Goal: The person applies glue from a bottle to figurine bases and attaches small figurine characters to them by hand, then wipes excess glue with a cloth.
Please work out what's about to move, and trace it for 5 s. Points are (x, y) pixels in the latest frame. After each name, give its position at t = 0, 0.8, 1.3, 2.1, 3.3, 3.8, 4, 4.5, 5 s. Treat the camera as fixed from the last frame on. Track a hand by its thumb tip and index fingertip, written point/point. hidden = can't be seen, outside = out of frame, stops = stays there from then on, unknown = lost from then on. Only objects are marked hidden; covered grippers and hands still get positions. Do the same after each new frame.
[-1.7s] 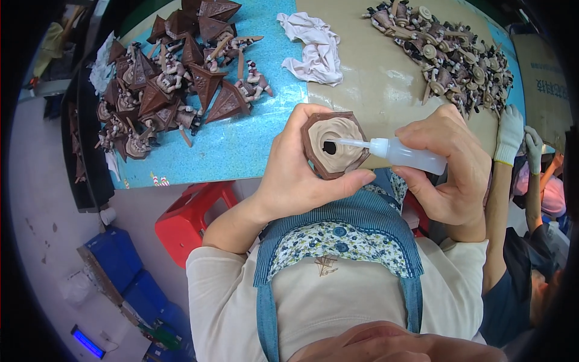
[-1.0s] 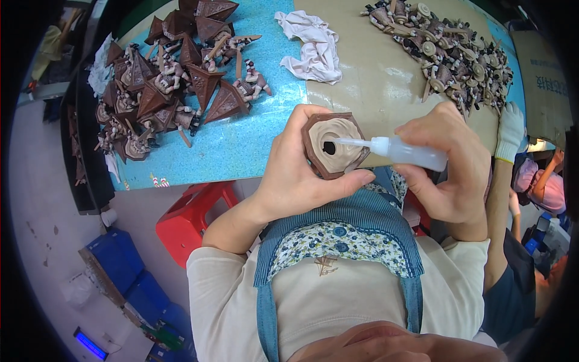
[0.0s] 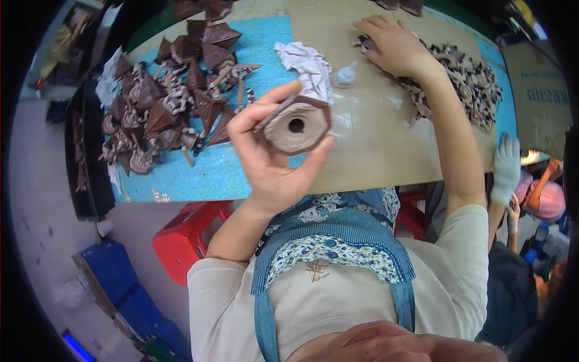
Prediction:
small plastic glue bottle: (345, 76) (345, 76) (345, 76) (345, 76) (345, 76) (345, 76) (345, 76) (346, 79) (409, 88)
brown pyramid figurine base: (297, 126) (322, 144) (347, 160) (355, 185) (341, 197) (137, 114) (129, 89) hidden hidden
small warrior figurine: hidden (442, 79) (415, 154) (374, 200) (354, 193) (146, 97) (139, 72) hidden hidden
brown pyramid figurine base: hidden hidden hidden hidden hidden hidden hidden outside (309, 115)
left hand: (329, 144)/(274, 104) (375, 178)/(292, 116) (369, 203)/(351, 130) (367, 217)/(366, 160) (322, 228)/(372, 190) (149, 111)/(124, 88) (137, 79)/(124, 59) (221, 19)/(216, 7) (279, 73)/(319, 82)
right hand: (378, 49)/(363, 28) (430, 84)/(438, 66) (403, 175)/(409, 137) (383, 204)/(368, 190) (375, 199)/(352, 191) (363, 107)/(371, 60) (348, 102)/(351, 61) (341, 96)/(342, 77) (396, 103)/(402, 77)

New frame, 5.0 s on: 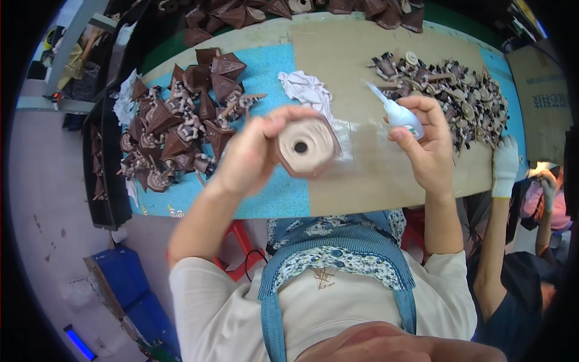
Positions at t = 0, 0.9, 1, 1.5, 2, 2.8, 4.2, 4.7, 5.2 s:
small plastic glue bottle: (402, 118) (397, 163) (394, 149) (372, 113) (363, 115) (364, 125) (358, 117) (366, 117) (377, 122)
brown pyramid figurine base: (306, 147) (319, 183) (310, 178) (203, 145) (124, 101) outside hidden hidden hidden
left hand: (276, 109)/(316, 113) (340, 216)/(323, 159) (335, 207)/(311, 152) (249, 170)/(189, 115) (143, 97)/(130, 86) outside (146, 22)/(157, 7) (142, 32)/(153, 8) (169, 6)/outside
right hand: (392, 131)/(399, 103) (395, 179)/(404, 143) (396, 165)/(399, 128) (375, 125)/(378, 99) (367, 124)/(371, 102) (368, 138)/(373, 122) (357, 128)/(360, 109) (367, 122)/(371, 105) (385, 133)/(388, 123)

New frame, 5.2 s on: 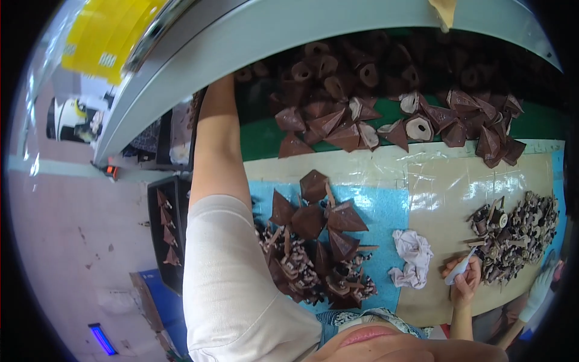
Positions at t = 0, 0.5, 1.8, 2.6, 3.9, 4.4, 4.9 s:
heap of brown pyramid bases: (389, 116) (389, 116) (393, 119) (443, 146) (457, 158) (440, 144) (440, 144)
brown pyramid figurine base: hidden hidden hidden hidden hidden (473, 134) (423, 223)
left hand: (241, 66)/(240, 47) (303, 62)/(295, 58) (301, 103)/(278, 96) (441, 151)/(403, 116) (463, 132)/(482, 120) (468, 125)/(460, 113) (434, 197)/(432, 194)
right hand: (459, 277)/(464, 259) (456, 276)/(461, 260) (448, 283)/(453, 266) (449, 287)/(454, 269) (452, 287)/(455, 269) (454, 283)/(456, 265) (452, 281)/(456, 261)

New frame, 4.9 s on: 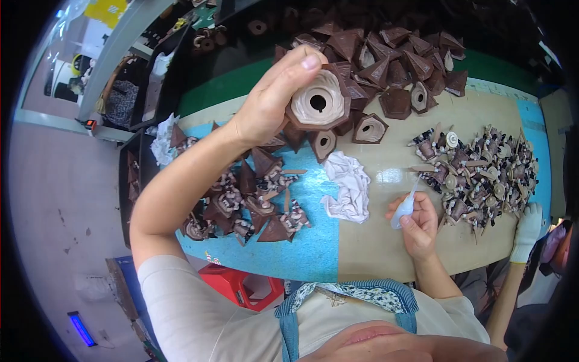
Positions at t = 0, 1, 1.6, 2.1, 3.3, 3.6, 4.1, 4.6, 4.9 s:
small plastic glue bottle: (404, 209) (413, 198) (416, 195) (418, 194) (398, 222) (400, 217) (411, 200) (416, 194) (419, 198)
brown pyramid figurine base: (318, 101) (170, 242) (134, 262) (172, 241) hidden hidden (172, 236) stops
brown pyramid figurine base: hidden hidden hidden hidden (321, 91) (289, 100) (185, 258) (188, 251) (188, 239)
left hand: (312, 62)/(324, 75) (156, 219)/(180, 211) (126, 252)/(133, 245) (168, 236)/(171, 232) (316, 88)/(306, 79) (277, 95)/(276, 96) (180, 250)/(183, 245) (183, 245)/(189, 250) (187, 239)/(186, 238)
right hand: (405, 219)/(406, 198) (411, 205)/(415, 183) (417, 199)/(419, 178) (418, 200)/(421, 178) (394, 234)/(400, 213) (396, 228)/(402, 207) (410, 209)/(414, 187) (415, 200)/(419, 179) (417, 205)/(421, 183)

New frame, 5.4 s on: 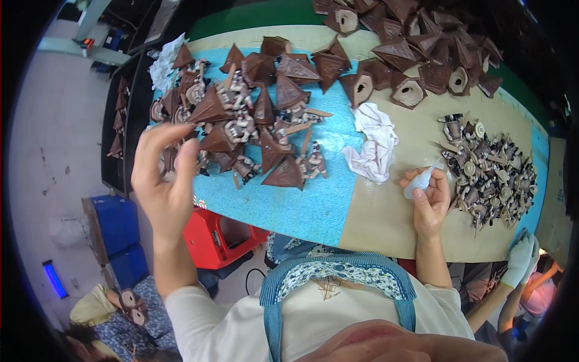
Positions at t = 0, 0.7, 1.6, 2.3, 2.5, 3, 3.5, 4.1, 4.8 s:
brown pyramid figurine base: hidden hidden (383, 78) (350, 84) (299, 108) (247, 199) (242, 228) (204, 229) hidden
left hand: (192, 146)/(186, 132) (332, 49)/(324, 36) (348, 97)/(366, 87) (315, 117)/(327, 109) (279, 149)/(278, 149) (255, 226)/(243, 236) (248, 248)/(238, 256) (219, 230)/(212, 233) (197, 212)/(189, 206)
right hand: (417, 192)/(424, 170) (412, 200)/(418, 181) (409, 199)/(415, 180) (412, 193)/(417, 174) (413, 192)/(419, 171) (418, 181)/(424, 160) stops

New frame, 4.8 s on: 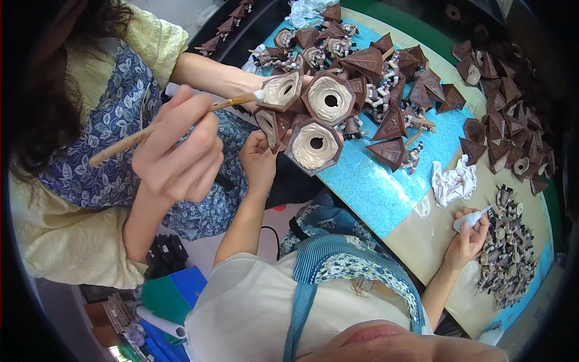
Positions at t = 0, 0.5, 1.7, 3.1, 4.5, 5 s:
small plastic glue bottle: (469, 220) (468, 217) (470, 221) (443, 236) (448, 231) (460, 232)
brown pyramid figurine base: (470, 71) (470, 71) (470, 71) (470, 71) (465, 57) (482, 186)
left hand: (278, 139)/(275, 129) (283, 130)/(272, 119) (342, 169)/(342, 160) (330, 177)/(338, 171) (459, 54)/(447, 43) (484, 154)/(478, 156)
right hand: (466, 224)/(476, 212) (466, 224)/(475, 211) (466, 222)/(477, 212) (438, 242)/(449, 226) (440, 238)/(451, 226) (455, 234)/(465, 225)

